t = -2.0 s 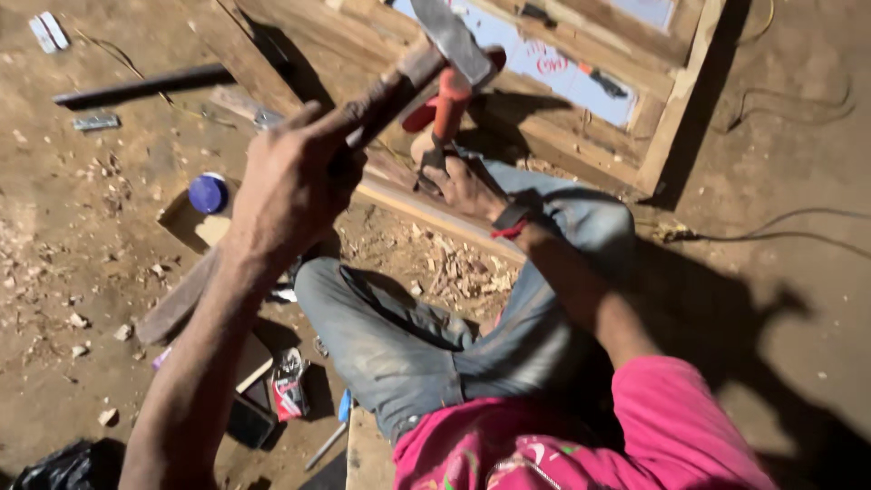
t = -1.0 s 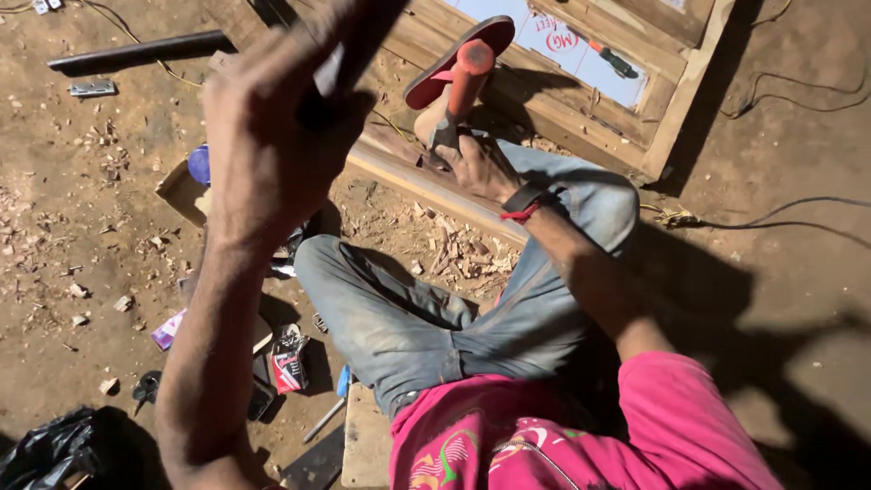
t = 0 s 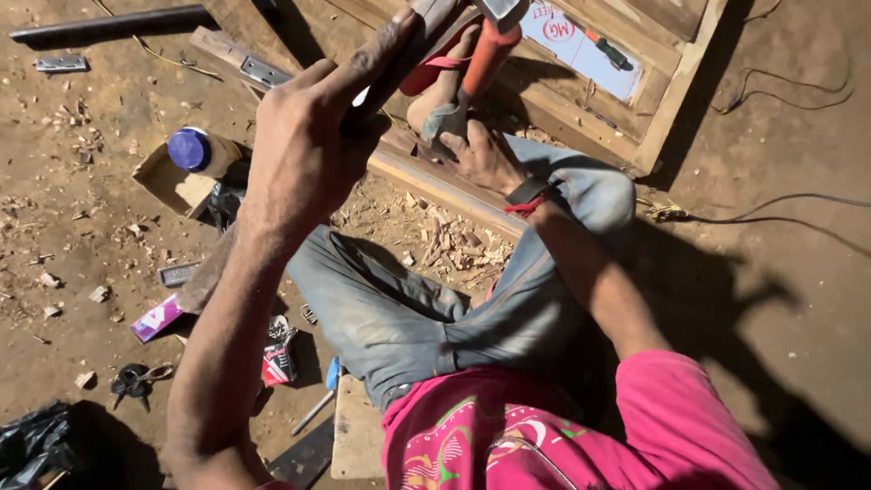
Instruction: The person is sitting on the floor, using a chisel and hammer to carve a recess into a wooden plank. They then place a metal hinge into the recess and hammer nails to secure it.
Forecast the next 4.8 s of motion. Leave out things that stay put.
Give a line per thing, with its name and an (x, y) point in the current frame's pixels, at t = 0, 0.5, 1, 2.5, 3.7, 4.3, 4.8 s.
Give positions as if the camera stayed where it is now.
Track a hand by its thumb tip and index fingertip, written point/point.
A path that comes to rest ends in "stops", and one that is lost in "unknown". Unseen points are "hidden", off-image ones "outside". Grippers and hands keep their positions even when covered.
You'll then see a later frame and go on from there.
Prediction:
hammer with wooden handle: (415, 54) (408, 65) (414, 45) (308, 115) (347, 124) (302, 130) (306, 139)
chisel with orange handle: (471, 88) (469, 91) (477, 111) (408, 78) (404, 122) (470, 72) (459, 95)
left hand: (384, 123)/(395, 18) (390, 134)/(391, 36) (400, 100)/(421, 34) (321, 178)/(290, 107) (327, 181)/(342, 118) (323, 185)/(282, 112) (333, 185)/(285, 123)
right hand: (432, 130)/(435, 119) (436, 130)/(447, 118) (442, 147)/(443, 145) (405, 122)/(399, 116) (407, 133)/(393, 119) (469, 76)/(441, 53) (436, 92)/(435, 86)

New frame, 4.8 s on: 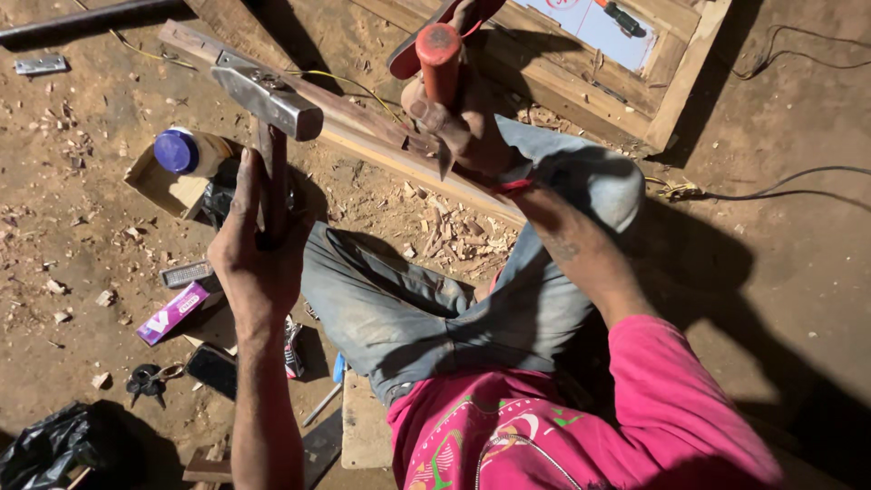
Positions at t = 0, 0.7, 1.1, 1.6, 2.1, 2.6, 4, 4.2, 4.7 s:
hammer with wooden handle: (272, 166) (124, 142) (351, 194) (362, 220) (369, 234) stops
chisel with orange handle: (442, 102) (453, 125) (457, 114) (522, 86) (376, 215) (375, 225) (386, 213) stops
wooden shutter frame with attached hinge: (365, 129) (365, 129) (365, 129) (365, 129) (365, 129) (365, 129) (337, 121) stops
left hand: (309, 211)/(247, 152) (328, 198)/(243, 125) (344, 262)/(340, 199) (421, 199)/(398, 159) (373, 273)/(363, 246) (378, 273)/(362, 238) (379, 246)/(373, 220) (377, 248)/(373, 222) (372, 245)/(369, 219)
right hand: (416, 102)/(416, 92) (434, 123)/(438, 98) (451, 108)/(463, 74) (483, 76)/(508, 65) (361, 252)/(364, 241) (417, 170)/(456, 114) (402, 165)/(436, 124) stops

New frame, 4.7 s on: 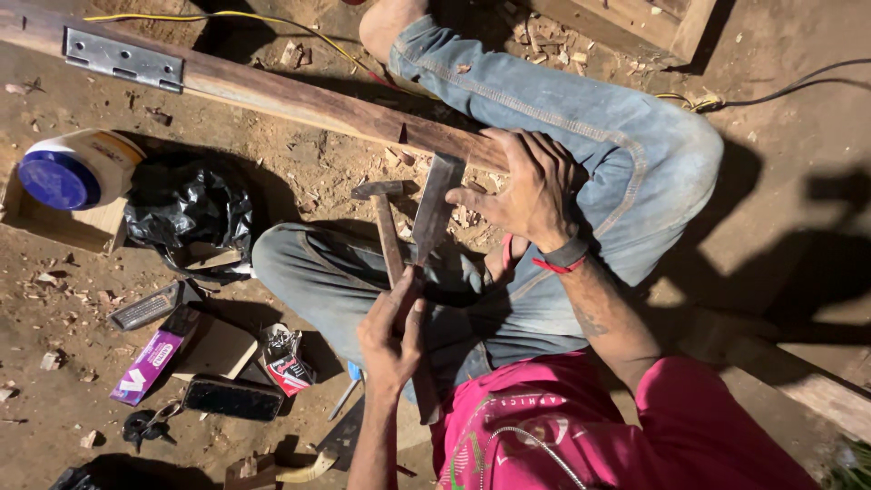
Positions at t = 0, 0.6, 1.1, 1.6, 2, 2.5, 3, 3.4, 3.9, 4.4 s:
chisel with orange handle: (419, 259) (425, 248) (433, 242) (418, 240) (430, 239) (404, 264) (405, 252) (401, 247) (409, 235) (392, 264)
left hand: (416, 302)/(407, 270) (427, 291)/(417, 262) (426, 281)/(414, 250) (422, 280)/(411, 252) (432, 282)/(419, 254) (407, 308)/(395, 278) (402, 290)/(392, 262) (402, 285)/(390, 257) (399, 277)/(386, 247) (395, 307)/(383, 275)
right hand: (445, 198)/(486, 133) (451, 181)/(491, 127) (452, 176)/(491, 127) (453, 174)/(491, 129) (456, 179)/(483, 133) (447, 205)/(480, 118) (418, 193)/(457, 120) (419, 184)/(460, 124) (424, 173)/(464, 123) (414, 196)/(455, 120)

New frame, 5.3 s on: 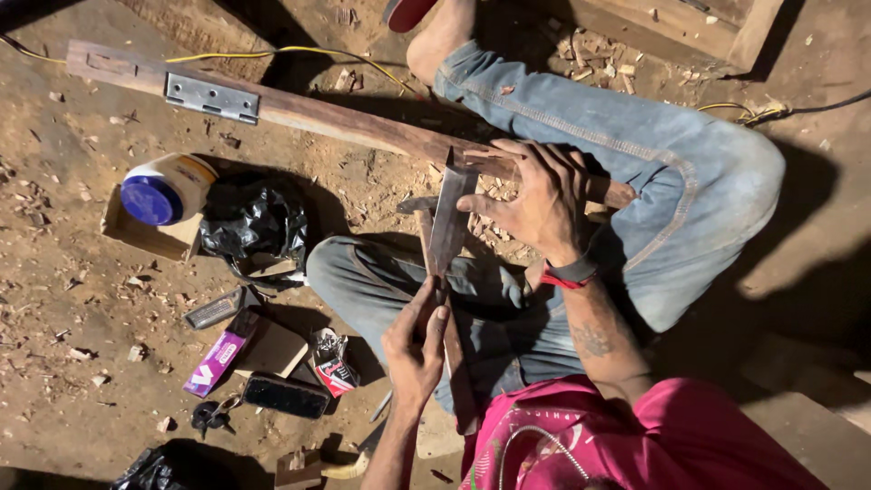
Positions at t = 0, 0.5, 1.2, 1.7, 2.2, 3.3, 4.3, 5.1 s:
chisel with orange handle: (440, 269) (436, 259) (439, 268) (366, 327) (408, 308) (481, 291) (485, 266) (460, 277)
wooden shutter frame with attached hinge: (361, 129) (359, 126) (369, 134) (362, 146) (362, 146) (376, 151) (383, 139) (378, 149)
left hand: (439, 309)/(428, 279) (433, 295)/(423, 267) (438, 321)/(425, 284) (384, 356)/(363, 328) (423, 351)/(402, 322) (478, 335)/(471, 307) (485, 308)/(476, 281) (457, 322)/(447, 293)
right hand: (456, 208)/(496, 143) (458, 195)/(500, 146) (506, 182)/(518, 134) (469, 152)/(473, 148) (474, 174)/(465, 165) (498, 245)/(545, 160) (506, 215)/(547, 164) (497, 246)/(525, 156)

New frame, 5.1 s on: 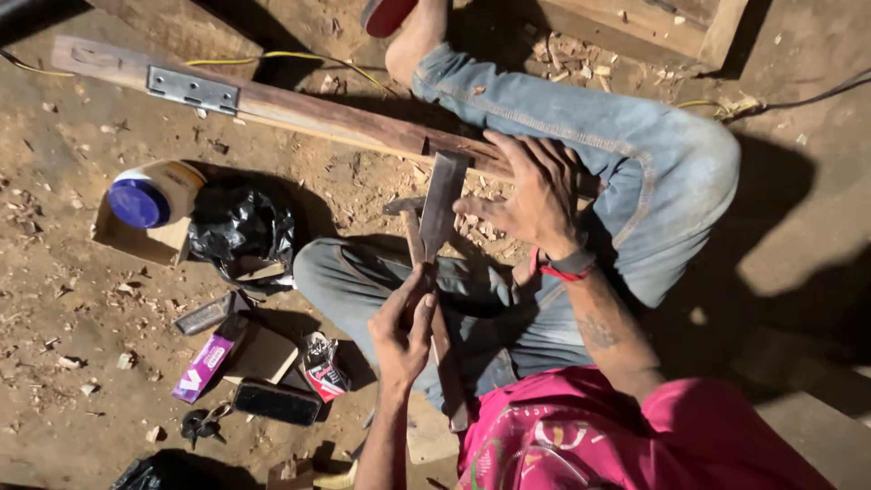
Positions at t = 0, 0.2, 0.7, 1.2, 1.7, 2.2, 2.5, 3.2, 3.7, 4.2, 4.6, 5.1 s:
chisel with orange handle: (430, 255) (432, 258) (433, 243) (432, 257) (434, 236) (416, 258) (418, 246) (415, 254) (384, 316) (398, 298) (397, 240) (418, 242)
wooden shutter frame with attached hinge: (340, 122) (339, 116) (337, 112) (337, 119) (339, 112) (341, 128) (332, 114) (335, 130) (348, 155) (355, 176) (389, 202) (424, 190)
left hand: (428, 299)/(417, 271) (429, 297)/(419, 269) (431, 285)/(420, 256) (429, 296)/(419, 270) (431, 273)/(421, 246) (415, 298)/(405, 270) (419, 283)/(408, 257) (417, 291)/(411, 259) (394, 355)/(380, 326) (417, 337)/(396, 315) (412, 238)/(416, 218) (351, 359)/(343, 346)
right hand: (458, 214)/(486, 127) (444, 205)/(478, 127) (441, 185)/(476, 127) (438, 198)/(474, 133) (443, 175)/(476, 125) (424, 201)/(468, 139) (424, 187)/(463, 129) (468, 171)/(471, 128) (493, 156)/(496, 158) (489, 211)/(491, 180) (472, 210)/(480, 178) (496, 188)/(497, 149)

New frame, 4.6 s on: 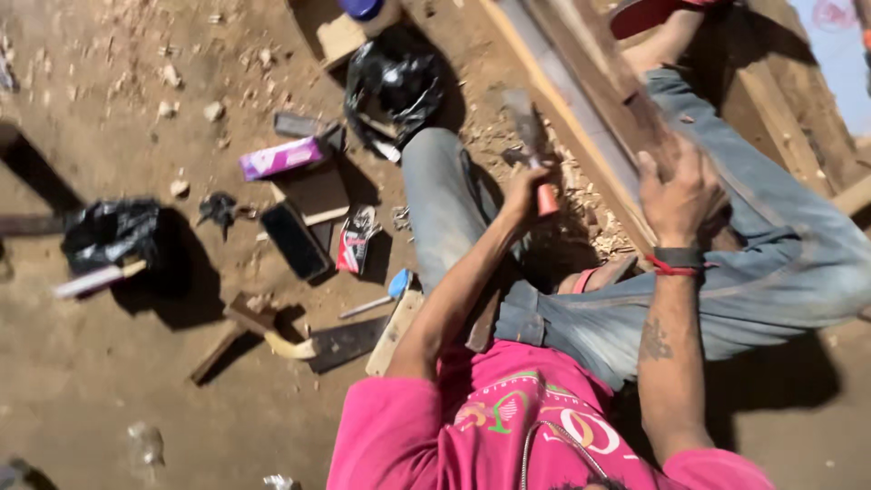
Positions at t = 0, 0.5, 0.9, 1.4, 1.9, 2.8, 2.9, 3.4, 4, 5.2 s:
chisel with orange handle: (533, 157) (565, 162) stops
wooden shutter frame with attached hinge: (592, 102) (610, 120) (605, 119) (585, 102) (559, 81) (593, 101) (593, 109) (570, 100) (593, 145) (657, 142)
small red screw box: (355, 242) (355, 242) (355, 242) (355, 242) (355, 242) (355, 234) (344, 241) (348, 267) stops
loose metal hinge: hidden hidden hidden hidden hidden hidden hidden (430, 299) (462, 288) (467, 178)
left hand: (553, 159)/(560, 151) (434, 217)/(432, 204) (401, 269)/(391, 280) (375, 195)/(374, 180) (379, 86)/(378, 64) (364, 249)/(342, 221) (349, 244)/(322, 225) (425, 310)/(404, 290) (481, 292)/(454, 276) (511, 179)/(501, 174)
right hand: (638, 156)/(670, 133) (654, 161)/(685, 129) (650, 167)/(681, 135) (634, 160)/(680, 119) (621, 152)/(665, 122) (636, 153)/(688, 124) (633, 160)/(685, 129) (633, 166)/(676, 145) (622, 172)/(671, 144) (705, 178)/(745, 151)

